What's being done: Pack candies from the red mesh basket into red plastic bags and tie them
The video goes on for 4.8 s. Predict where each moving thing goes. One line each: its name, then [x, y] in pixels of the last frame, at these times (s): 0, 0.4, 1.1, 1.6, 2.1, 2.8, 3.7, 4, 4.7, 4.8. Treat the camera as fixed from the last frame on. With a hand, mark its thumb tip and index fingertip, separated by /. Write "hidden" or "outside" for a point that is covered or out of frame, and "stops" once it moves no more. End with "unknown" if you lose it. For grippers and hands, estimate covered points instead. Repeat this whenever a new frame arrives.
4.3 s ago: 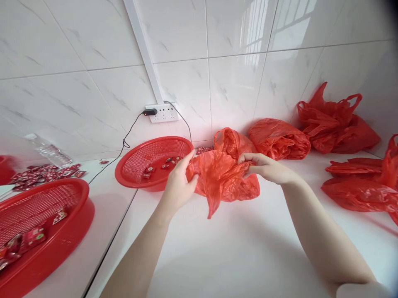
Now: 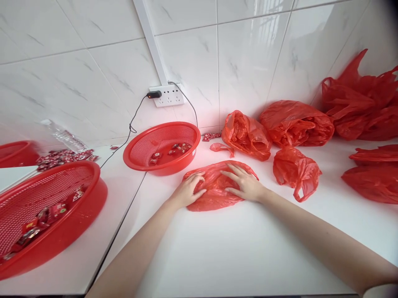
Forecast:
red plastic bag: [216, 186] [214, 191] [212, 194] [210, 200] stops
red mesh basket: [162, 147] [162, 147] [173, 134] [183, 123] [180, 129] [216, 108] [185, 126] [180, 122] [221, 131] [213, 130]
small orange wrapped candy: hidden hidden [167, 162] [193, 163] [223, 164] hidden hidden hidden hidden hidden
red wrapped candy: hidden hidden hidden hidden hidden [222, 167] [217, 174] hidden hidden hidden
red wrapped candy: hidden hidden hidden hidden hidden hidden [190, 166] [190, 166] [213, 177] [212, 179]
left hand: [205, 190]/[206, 184] [179, 162]/[189, 165] [183, 174]/[181, 174] [192, 176]/[194, 168] [189, 176]/[190, 173] [204, 185]/[206, 179] [190, 177]/[195, 173] [187, 176]/[189, 172] [206, 186]/[210, 178] [205, 184]/[210, 176]
right hand: [226, 190]/[222, 172] [227, 185]/[227, 168] [229, 187]/[221, 182] [215, 184]/[207, 171] [225, 166]/[221, 163] [225, 175]/[218, 168] [218, 173]/[216, 174] [219, 184]/[217, 170] [214, 201]/[208, 176] [214, 197]/[209, 178]

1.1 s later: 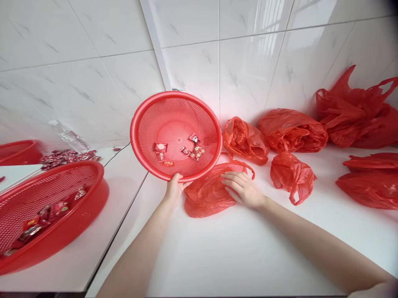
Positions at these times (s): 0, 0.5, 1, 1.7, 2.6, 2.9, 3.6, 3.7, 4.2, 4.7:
red mesh basket: [176, 137] [185, 127] [183, 132] [217, 114] [187, 130] [183, 126] [221, 136] [214, 135] [212, 133] [176, 123]
small orange wrapped candy: [169, 163] [193, 165] [222, 167] hidden hidden hidden hidden hidden hidden hidden
red wrapped candy: hidden hidden hidden [221, 169] [216, 176] hidden hidden hidden hidden hidden
red wrapped candy: hidden hidden hidden hidden [191, 167] [191, 167] [212, 179] [212, 180] [215, 180] [221, 185]
left hand: [183, 175]/[182, 175] [192, 177]/[195, 170] [190, 177]/[191, 175] [203, 186]/[206, 180] [190, 179]/[195, 174] [188, 178]/[190, 174] [206, 187]/[210, 180] [204, 186]/[209, 178] [201, 184]/[206, 178] [186, 176]/[189, 172]
right hand: [228, 189]/[220, 184] [215, 185]/[206, 173] [224, 168]/[220, 166] [224, 177]/[217, 171] [217, 175]/[215, 176] [218, 185]/[216, 172] [213, 201]/[208, 178] [213, 198]/[209, 180] [215, 186]/[212, 177] [221, 171]/[221, 169]

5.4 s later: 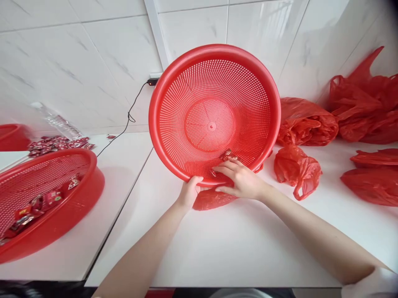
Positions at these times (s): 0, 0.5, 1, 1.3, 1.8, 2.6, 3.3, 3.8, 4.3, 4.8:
red mesh basket: [215, 116] [200, 111] [182, 112] [186, 113] [175, 109] [195, 114] [177, 114] [190, 106] [221, 112] [218, 111]
red mesh basket: [47, 202] [47, 202] [47, 202] [47, 202] [47, 202] [47, 202] [47, 202] [47, 202] [47, 202] [20, 208]
red and white wrapped candy: [216, 171] [222, 169] [239, 171] [241, 170] [210, 190] hidden hidden hidden hidden hidden
bunch of red wrapped candies: [228, 156] [228, 156] [228, 156] [228, 156] [228, 156] [228, 166] [228, 170] [224, 182] hidden hidden
left hand: [205, 176]/[210, 168] [196, 172]/[200, 166] [189, 168]/[190, 165] [190, 168]/[192, 165] [186, 168]/[186, 164] [192, 172]/[194, 168] [185, 167]/[187, 165] [189, 166]/[191, 162] [141, 162]/[130, 160] [129, 166]/[116, 164]
right hand: [218, 189]/[213, 170] [223, 169]/[220, 173] [230, 155]/[233, 169] [240, 146]/[244, 171] [228, 159]/[223, 162] [226, 165]/[220, 166] [225, 170]/[219, 167] [230, 157]/[223, 159] [248, 141]/[242, 145] [251, 139]/[243, 144]

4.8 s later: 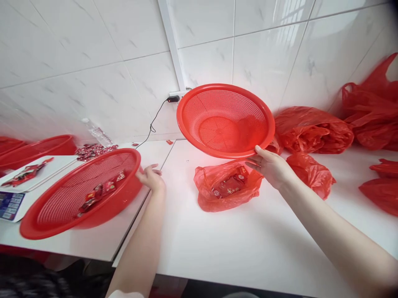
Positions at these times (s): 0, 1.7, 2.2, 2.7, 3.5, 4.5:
red plastic bag: [228, 185] [226, 184] [224, 184] [230, 156] [229, 152] [228, 148]
red mesh basket: [226, 121] [76, 211] [98, 190] stops
red mesh basket: [84, 192] [175, 143] stops
left hand: [151, 168]/[141, 166] [199, 169]/[197, 173] [205, 169]/[204, 172] [196, 137]/[200, 135] [235, 139]/[238, 155] [234, 143]/[244, 147]
right hand: [254, 145]/[247, 150] [97, 248]/[99, 233] [232, 158]/[230, 162] [261, 136]/[259, 137] [243, 142]/[232, 130] [239, 133]/[227, 131]

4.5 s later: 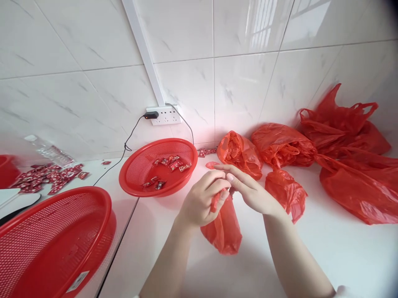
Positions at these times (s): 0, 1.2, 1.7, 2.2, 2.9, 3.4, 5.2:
red plastic bag: [223, 223] [230, 198] [224, 212] [381, 272] [378, 226] stops
red plastic bag: [287, 192] [287, 192] [287, 192] [287, 192] [268, 189] [232, 174] [215, 222]
left hand: [224, 191]/[234, 191] [191, 185]/[185, 198] [207, 195]/[204, 194] [199, 191]/[198, 186] [210, 195]/[208, 187] [190, 170]/[191, 169] [206, 225]/[210, 207]
right hand: [229, 176]/[215, 169] [281, 164]/[271, 157] [227, 219]/[214, 202] [370, 238]/[365, 234] [280, 191]/[274, 181] [252, 178]/[246, 164] [228, 223]/[222, 213]

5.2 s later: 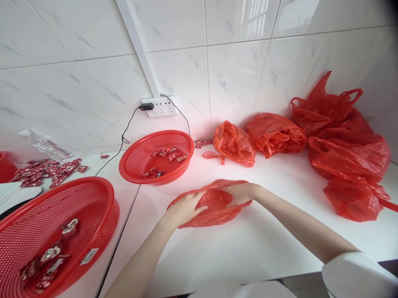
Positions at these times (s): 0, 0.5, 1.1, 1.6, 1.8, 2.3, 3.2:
red plastic bag: [210, 204] [204, 196] [205, 192] [204, 193] [205, 192] [201, 194] [204, 200]
red mesh basket: [157, 156] [157, 156] [157, 156] [157, 156] [157, 156] [157, 154] [178, 146]
left hand: [202, 206]/[206, 191] [206, 203]/[203, 178] [201, 190]/[202, 180] [203, 189]/[202, 180] [179, 171]/[193, 174] [175, 182]/[174, 178] [184, 186]/[186, 180]
right hand: [222, 203]/[216, 195] [215, 196]/[209, 181] [217, 192]/[211, 177] [212, 203]/[203, 189] [212, 200]/[203, 190] [217, 191]/[210, 186] [190, 173]/[188, 168]

